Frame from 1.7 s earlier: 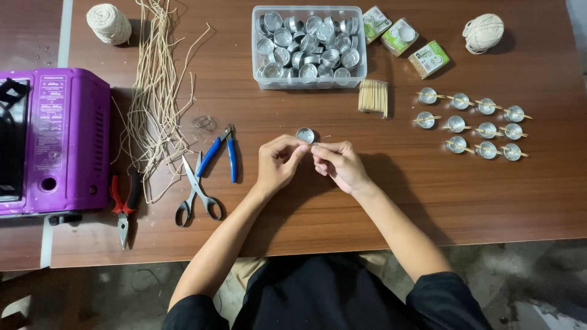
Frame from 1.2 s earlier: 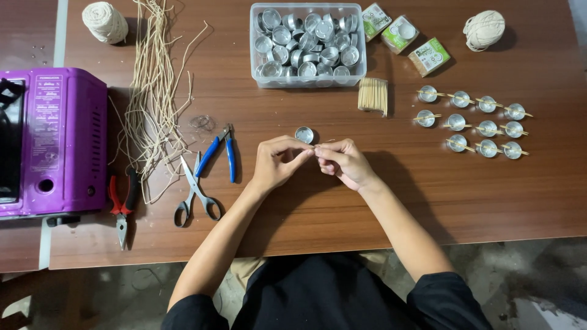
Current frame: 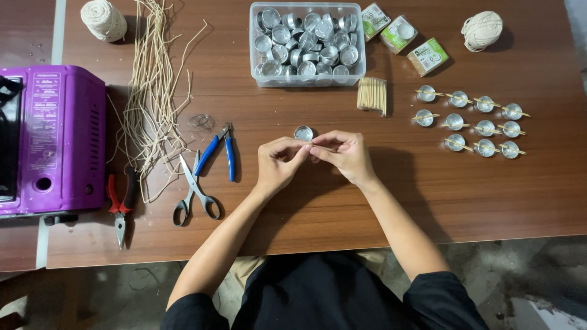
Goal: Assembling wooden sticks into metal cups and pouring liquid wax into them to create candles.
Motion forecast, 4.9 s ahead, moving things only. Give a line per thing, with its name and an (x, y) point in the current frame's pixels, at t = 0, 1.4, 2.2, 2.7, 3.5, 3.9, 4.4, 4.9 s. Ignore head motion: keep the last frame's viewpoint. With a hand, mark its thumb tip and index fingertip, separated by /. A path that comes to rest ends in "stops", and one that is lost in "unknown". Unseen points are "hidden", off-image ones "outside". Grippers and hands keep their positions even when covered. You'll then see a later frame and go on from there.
pair of wooden sticks: (311, 144) (322, 164) (316, 139) (321, 158) (316, 142) (315, 137) (319, 143) (330, 167)
left hand: (310, 147)/(312, 144) (307, 163)/(305, 166) (305, 142)/(300, 150) (308, 155)/(295, 162) (305, 144)/(300, 151) (297, 142)/(294, 150) (304, 145)/(299, 152) (316, 165)/(311, 169)
right hand: (310, 150)/(312, 141) (315, 152)/(316, 135) (311, 154)/(326, 131) (311, 162)/(331, 133) (313, 151)/(328, 155) (310, 150)/(319, 149) (312, 148)/(310, 146) (318, 147)/(319, 151)

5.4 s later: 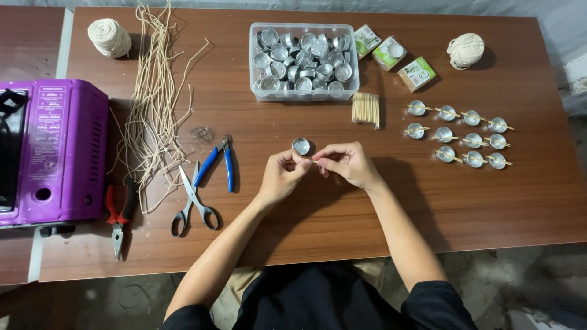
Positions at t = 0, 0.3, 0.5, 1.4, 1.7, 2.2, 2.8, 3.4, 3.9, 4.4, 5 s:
left hand: (310, 162)/(305, 167) (312, 158)/(307, 166) (313, 159)/(308, 167) (303, 157)/(297, 169) (303, 158)/(297, 169) (304, 152)/(306, 153) (306, 151)/(307, 154) (306, 152)/(306, 152) (310, 159)/(309, 158) stops
right hand: (319, 162)/(314, 160) (315, 161)/(310, 156) (315, 161)/(310, 159) (313, 161)/(310, 159) (313, 160)/(311, 160) (310, 154)/(307, 151) (313, 152)/(310, 151) (312, 151)/(312, 151) (314, 159)/(311, 161) (312, 163)/(309, 156) (316, 165)/(313, 160)

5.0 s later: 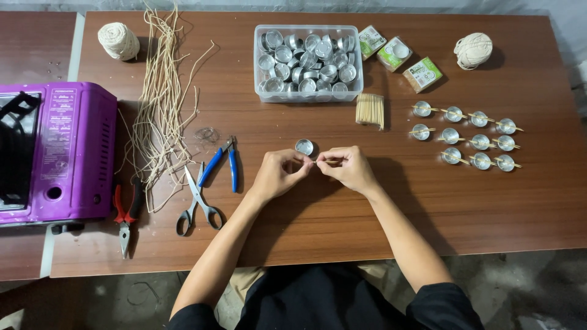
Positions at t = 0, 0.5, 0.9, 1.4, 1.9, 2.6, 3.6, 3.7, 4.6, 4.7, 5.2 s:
black-handled scissors: (197, 197) (197, 197) (197, 197) (197, 197) (197, 197) (196, 194) (237, 193) (242, 194) (237, 184) stops
long waxed wick string: hidden hidden hidden hidden hidden hidden (178, 165) (182, 167) (191, 160) (191, 160) (200, 167)
left hand: (310, 166)/(310, 163) (312, 167)/(312, 164) (313, 166)/(313, 163) (302, 165)/(302, 163) (177, 183)/(181, 174) (165, 181)/(163, 177) (173, 169)/(171, 167) (185, 172)/(181, 170) (187, 166)/(190, 163) (188, 165)/(191, 163) (205, 167)/(208, 164)
right hand: (318, 166)/(316, 161) (318, 169)/(315, 166) (318, 169)/(315, 165) (319, 166)/(314, 162) (316, 168)/(315, 161) (201, 235)/(200, 213) (240, 224)/(246, 191) (247, 226)/(255, 198) (254, 196)/(231, 186) (253, 198)/(230, 187) (231, 203)/(227, 186)

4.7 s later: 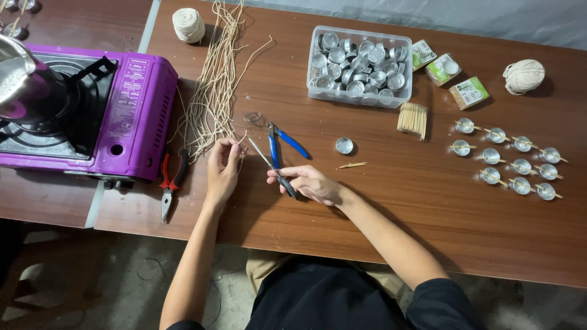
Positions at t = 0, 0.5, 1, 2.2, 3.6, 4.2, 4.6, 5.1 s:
pair of wooden sticks: (351, 166) (351, 166) (351, 166) (351, 166) (351, 166) (354, 164) (364, 162) (367, 156)
black-handled scissors: (276, 171) (274, 171) (270, 173) (271, 176) (239, 172) stops
short piece of wick: hidden (263, 140) (263, 140) (263, 140) hidden (385, 146) (395, 147) (387, 142)
left hand: (236, 145)/(238, 144) (249, 150)/(252, 148) (250, 151)/(253, 151) (235, 157)/(232, 154) (255, 201)/(257, 185) (342, 174)/(338, 160) (350, 169)/(343, 165) (358, 159)/(354, 157)
right hand: (291, 185)/(269, 173) (270, 187)/(266, 171) (266, 188)/(263, 175) (276, 200)/(277, 184) (274, 136)/(277, 134) (377, 153)/(379, 151) (382, 156)/(379, 155) (374, 155)/(376, 150)

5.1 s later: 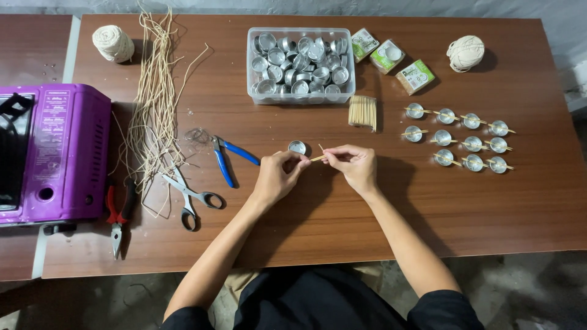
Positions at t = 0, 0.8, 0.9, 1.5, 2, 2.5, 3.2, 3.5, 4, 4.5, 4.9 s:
pair of wooden sticks: (316, 159) (316, 160) (316, 159) (315, 159) (316, 163) (313, 160) (313, 166) (313, 168) stops
short piece of wick: (322, 148) (321, 153) (322, 153) (322, 156) (322, 161) (319, 159) (314, 166) (313, 168) stops
right hand: (325, 156)/(326, 151) (323, 160)/(324, 155) (325, 159)/(327, 155) (324, 159)/(326, 158) (322, 166)/(321, 162) (321, 160)/(320, 156) (315, 166)/(316, 165) (315, 170)/(317, 169) (319, 174)/(320, 169) (319, 173)/(319, 171) (316, 175)/(315, 175)

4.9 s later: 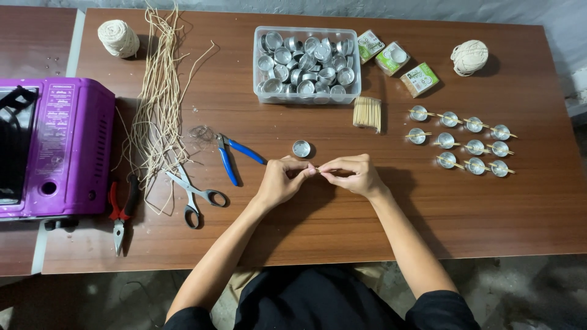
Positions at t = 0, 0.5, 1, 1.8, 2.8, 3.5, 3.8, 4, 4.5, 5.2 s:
small metal candle cup: (301, 148) (301, 148) (301, 148) (301, 148) (301, 148) (301, 148) (301, 148) (301, 148) (303, 147) (361, 161)
pair of wooden sticks: (319, 170) (326, 168) (325, 168) (323, 165) (333, 171) (313, 155) (303, 148) (303, 147) (306, 146) (362, 161)
short piece of wick: (318, 170) (320, 168) (319, 169) (319, 165) (332, 172) (313, 155) (303, 148) (303, 148) (303, 147) (361, 161)
left hand: (317, 171)/(315, 167) (317, 169)/(315, 166) (317, 170)/(313, 166) (314, 165)/(311, 163) (326, 172)/(325, 169) (304, 160)/(302, 148) (292, 146)/(292, 143) (293, 148)/(294, 145) (295, 149)/(293, 146) (314, 164)/(311, 157)
right hand: (322, 174)/(321, 174) (322, 173)/(320, 165) (322, 172)/(319, 165) (323, 163)/(320, 161) (339, 169)/(337, 168) (318, 155)/(318, 152) (308, 148)/(307, 144) (311, 147)/(309, 144) (307, 157)/(306, 138) (357, 170)/(362, 152)

